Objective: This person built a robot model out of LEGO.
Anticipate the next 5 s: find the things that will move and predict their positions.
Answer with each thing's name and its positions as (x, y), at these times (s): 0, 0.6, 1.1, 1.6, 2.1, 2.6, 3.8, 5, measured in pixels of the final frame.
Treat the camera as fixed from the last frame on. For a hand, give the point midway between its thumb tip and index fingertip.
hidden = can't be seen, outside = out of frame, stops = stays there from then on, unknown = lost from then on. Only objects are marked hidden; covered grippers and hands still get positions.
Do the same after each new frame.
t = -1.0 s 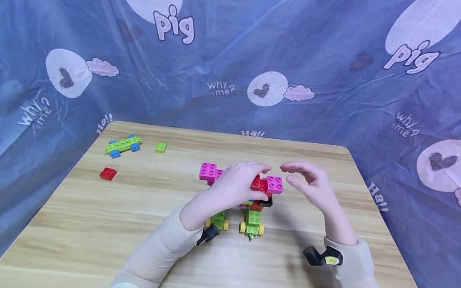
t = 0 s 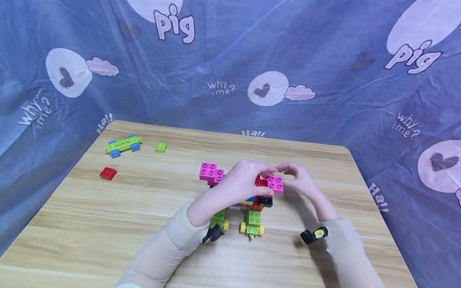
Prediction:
pink square LEGO brick: hidden hidden hidden hidden hidden (285, 167) (289, 178) (287, 180)
right hand: (283, 175) (273, 181) (272, 181) (275, 183) (276, 180) (287, 170) (293, 181) (290, 184)

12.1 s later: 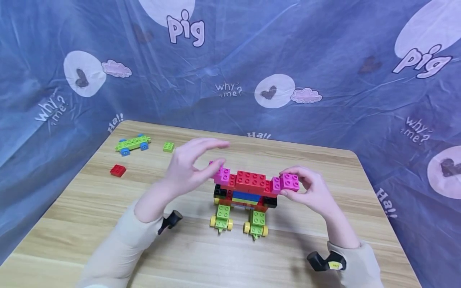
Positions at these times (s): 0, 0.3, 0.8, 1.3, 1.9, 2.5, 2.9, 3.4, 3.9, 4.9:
red square LEGO brick: (117, 170) (117, 170) (117, 170) (117, 170) (117, 170) (118, 170) (117, 170) (117, 170) (119, 167) (153, 138)
left hand: (229, 153) (190, 139) (142, 134) (128, 142) (119, 157) (121, 167) (123, 170) (123, 171) (123, 169) (158, 138)

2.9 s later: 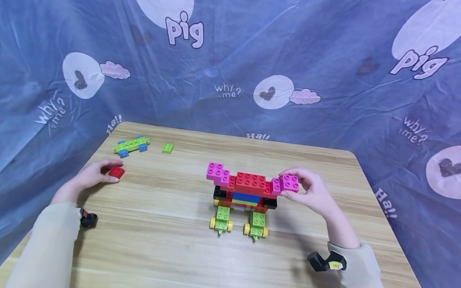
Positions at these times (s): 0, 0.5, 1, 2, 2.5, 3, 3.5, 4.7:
red square LEGO brick: (116, 173) (116, 172) (117, 169) (152, 140) (180, 134) (214, 143) (237, 153) (252, 165)
left hand: (122, 172) (121, 174) (121, 171) (157, 140) (187, 134) (222, 144) (247, 152) (258, 164)
right hand: (287, 186) (287, 186) (288, 186) (288, 186) (285, 177) (278, 166) (262, 162) (261, 166)

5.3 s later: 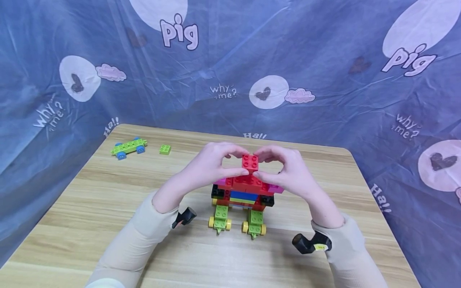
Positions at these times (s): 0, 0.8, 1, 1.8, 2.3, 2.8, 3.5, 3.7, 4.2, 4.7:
red square LEGO brick: (250, 163) (250, 169) (249, 170) stops
left hand: (254, 165) (253, 171) (253, 172) (253, 176) stops
right hand: (260, 165) (259, 173) (259, 175) stops

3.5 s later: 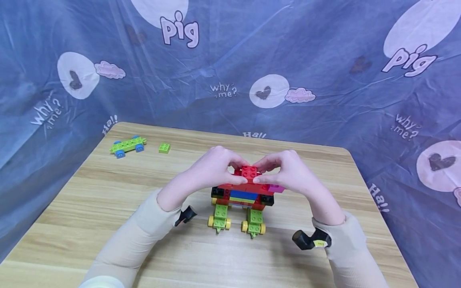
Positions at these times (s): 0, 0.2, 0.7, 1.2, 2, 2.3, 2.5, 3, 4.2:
left hand: (253, 176) (253, 176) (253, 176) (252, 177) (252, 177) (252, 177) (252, 177) (252, 177) (232, 148)

